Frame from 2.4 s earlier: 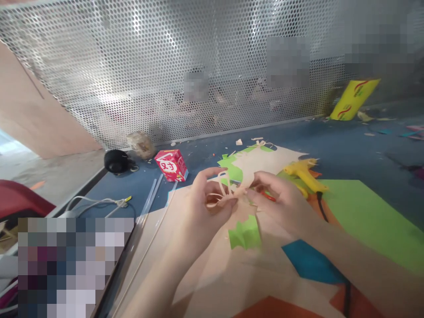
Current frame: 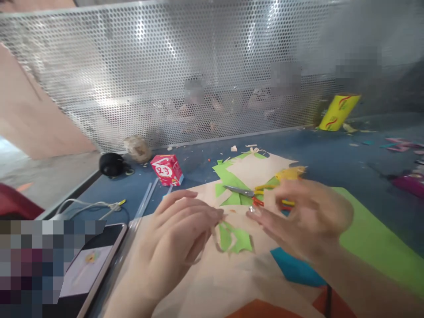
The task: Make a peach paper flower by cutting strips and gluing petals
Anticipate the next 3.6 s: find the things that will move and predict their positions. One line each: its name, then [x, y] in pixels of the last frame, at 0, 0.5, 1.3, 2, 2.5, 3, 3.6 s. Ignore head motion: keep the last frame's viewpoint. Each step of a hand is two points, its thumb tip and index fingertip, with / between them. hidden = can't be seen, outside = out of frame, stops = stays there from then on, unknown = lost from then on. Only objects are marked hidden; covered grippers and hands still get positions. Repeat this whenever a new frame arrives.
peach paper flower: [225, 225] [224, 224] [224, 205] [226, 207] [224, 218] [223, 212] [228, 209]
left hand: [206, 224]/[226, 220] [220, 228]/[220, 218] [226, 202]/[206, 174] [227, 202]/[213, 183] [202, 250]/[211, 233] [217, 217]/[207, 184] [230, 203]/[207, 177]

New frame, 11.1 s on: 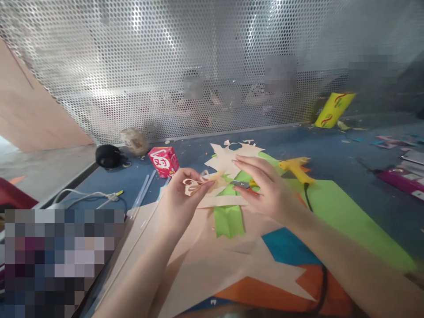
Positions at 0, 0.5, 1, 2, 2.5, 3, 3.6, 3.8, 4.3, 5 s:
peach paper flower: [207, 185] [211, 185] [221, 184] [219, 194] [218, 193] [225, 194] [221, 186] [226, 189] [228, 190] [229, 190]
left hand: [211, 182]/[201, 180] [215, 185]/[204, 184] [217, 188]/[208, 187] [202, 212]/[214, 217] [204, 211]/[215, 213] [207, 199]/[230, 186] [219, 184]/[206, 170] [225, 184]/[213, 175] [226, 189]/[214, 182] [230, 188]/[222, 175]
right hand: [240, 185]/[233, 164] [244, 183]/[238, 159] [242, 185]/[235, 166] [247, 198]/[234, 189] [246, 201]/[231, 192] [243, 201]/[231, 194] [241, 187]/[236, 163] [235, 189]/[230, 176] [236, 187]/[238, 191] [235, 189]/[237, 197]

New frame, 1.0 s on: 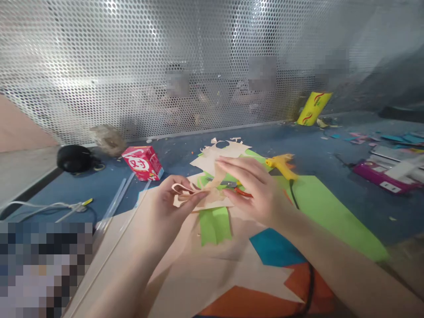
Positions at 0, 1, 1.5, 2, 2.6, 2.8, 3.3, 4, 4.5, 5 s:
peach paper flower: [204, 188] [201, 200] [200, 199] [207, 200] [204, 190] [210, 193] [213, 194] [213, 194] [213, 194] [215, 202]
left hand: [201, 192]/[191, 191] [181, 224]/[195, 228] [183, 221]/[197, 223] [188, 207]/[211, 191] [202, 188]/[187, 173] [209, 187]/[195, 178] [210, 193]/[197, 185] [214, 192]/[206, 178] [213, 194]/[204, 183] [215, 198]/[205, 186]
right hand: [227, 188]/[217, 167] [232, 202]/[217, 194] [232, 206]/[215, 197] [228, 207]/[214, 199] [226, 190]/[220, 164] [220, 192]/[214, 178] [221, 190]/[223, 194] [220, 192]/[222, 201] [221, 189]/[217, 186] [225, 188]/[218, 174]

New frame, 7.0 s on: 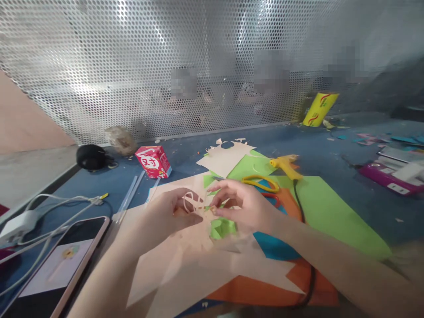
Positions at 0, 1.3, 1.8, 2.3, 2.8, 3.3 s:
peach paper flower: [202, 209] [212, 201] [214, 203] [214, 204] [214, 203] [208, 195]
right hand: [215, 212]/[210, 192] [215, 205]/[218, 179] [220, 197]/[220, 177] [222, 194]/[221, 178] [231, 174]/[234, 184] [236, 178]/[231, 184]

